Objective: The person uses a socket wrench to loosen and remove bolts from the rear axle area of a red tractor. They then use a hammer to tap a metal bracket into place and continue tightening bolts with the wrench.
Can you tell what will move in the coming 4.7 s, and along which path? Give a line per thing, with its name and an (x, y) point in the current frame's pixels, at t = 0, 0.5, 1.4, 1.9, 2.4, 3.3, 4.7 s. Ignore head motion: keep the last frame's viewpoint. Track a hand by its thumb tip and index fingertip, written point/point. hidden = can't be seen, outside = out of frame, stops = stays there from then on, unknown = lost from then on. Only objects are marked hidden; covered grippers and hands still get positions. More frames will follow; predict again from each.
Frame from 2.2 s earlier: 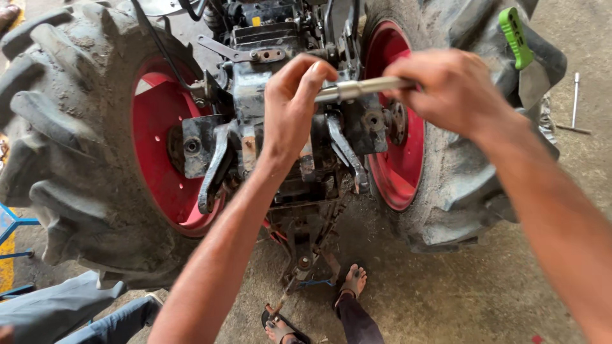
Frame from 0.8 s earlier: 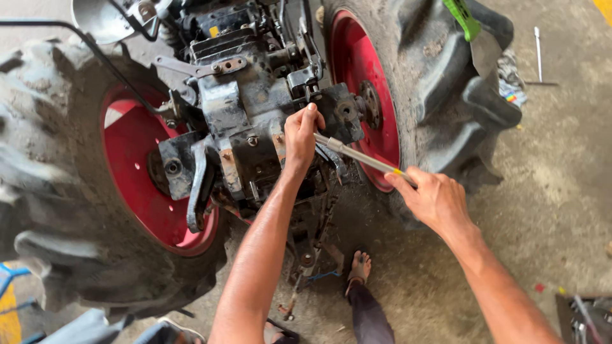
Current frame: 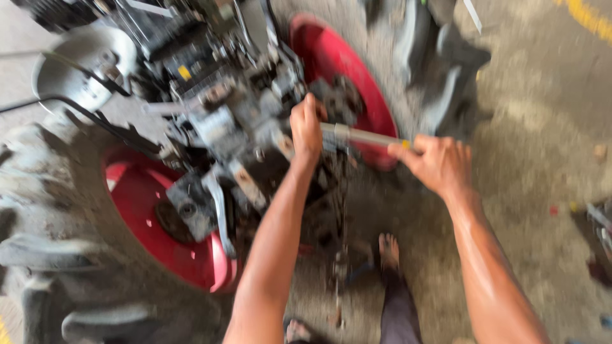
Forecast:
L-shaped socket wrench with red band: (327, 129) (274, 133) (149, 165) (157, 169) (142, 154) (138, 162) (182, 305)
steel extension bar with yellow band: (384, 140) (363, 115) (203, 121) (206, 115) (201, 105) (182, 105) hidden
left hand: (309, 97)/(323, 116) (252, 98)/(276, 114) (120, 152)/(146, 157) (124, 160)/(149, 161) (85, 137)/(109, 137) (112, 151)/(140, 150) (178, 305)/(186, 293)
right hand: (392, 151)/(424, 159) (390, 128)/(406, 111) (212, 124)/(220, 105) (211, 116)/(237, 89) (206, 112)/(237, 85) (189, 113)/(198, 89) (256, 298)/(264, 297)

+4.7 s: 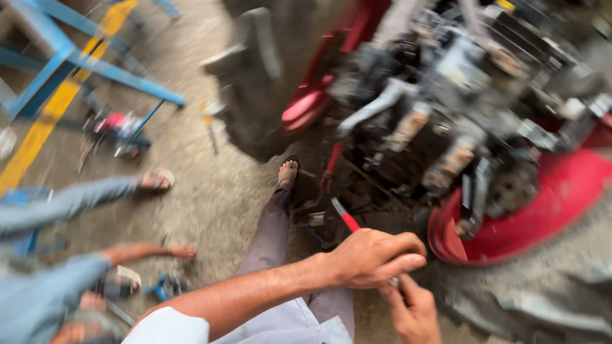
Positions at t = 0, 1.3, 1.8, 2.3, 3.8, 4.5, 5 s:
L-shaped socket wrench with red band: (350, 222) hidden (267, 233) (278, 254) (377, 140) (415, 73) (453, 37)
steel extension bar with yellow band: hidden hidden hidden hidden (343, 290) (503, 164) (594, 91)
small metal socket: hidden (234, 199) (227, 203) hidden (334, 99) hidden hidden
left hand: (419, 261)/(419, 254) (220, 193)/(219, 193) (221, 203)/(221, 201) (216, 224)/(219, 225) (348, 76)/(337, 98) (414, 33)/(420, 64) (465, 15)/(462, 34)

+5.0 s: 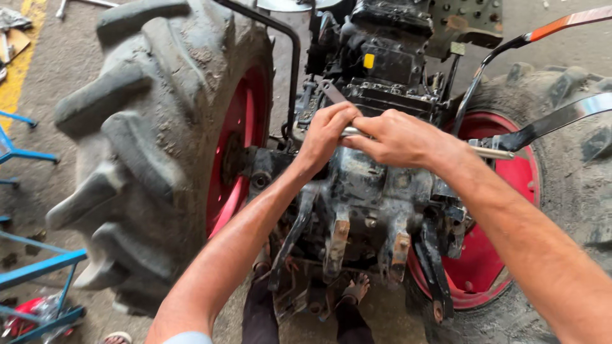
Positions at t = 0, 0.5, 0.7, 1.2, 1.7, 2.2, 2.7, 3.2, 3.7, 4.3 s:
L-shaped socket wrench with red band: (350, 132) (346, 130) (348, 129) (343, 127) (355, 123) (353, 122) (348, 135) (370, 166) outside outside
steel extension bar with yellow band: (478, 151) (448, 113) (449, 114) (396, 110) (407, 120) (410, 122) (406, 129) (417, 145) outside hidden
left hand: (352, 113)/(357, 124) (337, 117)/(352, 123) (337, 118)/(352, 124) (331, 116)/(345, 128) (338, 84)/(344, 92) (338, 81)/(343, 93) (338, 101)/(342, 114) (366, 157)/(374, 162) outside outside
right hand: (347, 142)/(360, 141) (343, 146)/(364, 138) (341, 146)/(357, 136) (384, 125)/(405, 114) (420, 125)/(450, 120) (416, 130)/(451, 126) (417, 138)/(442, 131) (448, 142)/(448, 135) outside outside

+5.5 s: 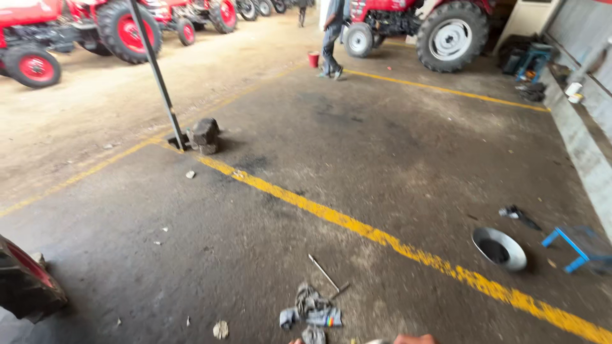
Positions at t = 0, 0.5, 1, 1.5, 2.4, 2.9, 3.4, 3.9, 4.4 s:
L-shaped socket wrench with red band: hidden hidden (266, 320) (223, 281) (138, 237) (84, 208) outside hidden hidden
steel extension bar with yellow band: hidden hidden hidden hidden hidden (117, 209) (1, 255) outside hidden

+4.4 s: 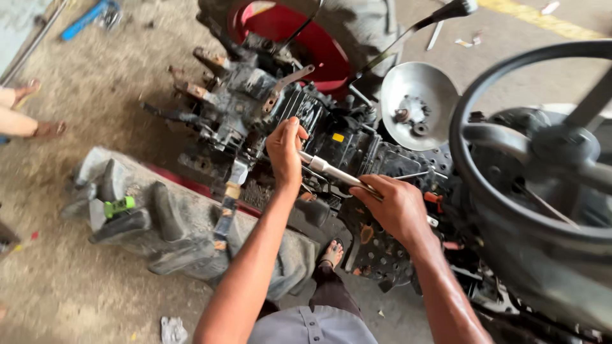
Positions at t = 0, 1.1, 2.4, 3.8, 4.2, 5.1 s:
L-shaped socket wrench with red band: (306, 158) (303, 141) (306, 152) (301, 140) hidden hidden
steel extension bar with yellow band: (352, 181) (340, 134) (334, 127) (342, 119) (346, 117) (353, 119)
left hand: (292, 117)/(302, 136) (295, 121)/(299, 139) (293, 141)/(301, 156) (290, 129)/(299, 141) (320, 121)/(314, 130) (328, 124)/(320, 129)
right hand: (352, 191)/(360, 177) (347, 138)/(348, 131) (343, 130)/(341, 122) (354, 119)/(370, 112) (356, 121)/(375, 114) (354, 126)/(376, 118)

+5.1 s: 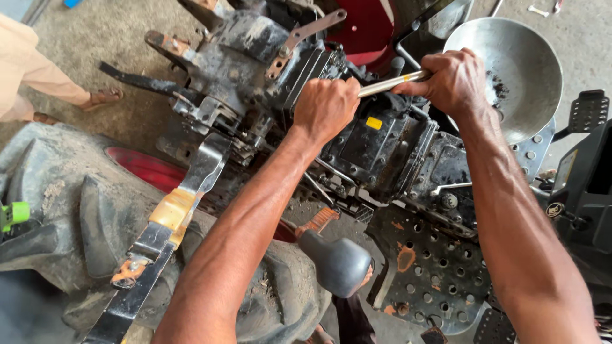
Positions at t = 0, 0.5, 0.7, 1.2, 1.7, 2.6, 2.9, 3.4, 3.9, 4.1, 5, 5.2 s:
L-shaped socket wrench with red band: hidden hidden hidden (316, 114) (330, 113) (307, 60) (279, 61) (270, 95) (266, 90) (270, 93) (282, 80) (285, 78)
steel extension bar with yellow band: (394, 83) (390, 88) (393, 87) (362, 85) (374, 90) (390, 48) (359, 49) (325, 75) (307, 51) (321, 61) (324, 57) (329, 53)
left hand: (355, 89)/(343, 96) (356, 87)/(343, 95) (355, 88)/(344, 95) (335, 110)/(318, 114) (329, 111)/(327, 120) (293, 40)/(296, 81) (257, 32)/(278, 60) (251, 79)/(262, 104) (250, 83)/(261, 111) (253, 82)/(263, 109) (261, 44)/(261, 59) (263, 42)/(266, 58)
right hand: (395, 95)/(432, 85) (397, 94)/(433, 90) (396, 97)/(432, 91) (396, 74)/(391, 69) (407, 71)/(398, 66) (415, 47)/(408, 33) (379, 46)/(374, 36) (341, 78)/(337, 63) (321, 43)/(322, 27) (332, 60)/(333, 41) (337, 63)/(365, 46) (342, 65)/(368, 47)

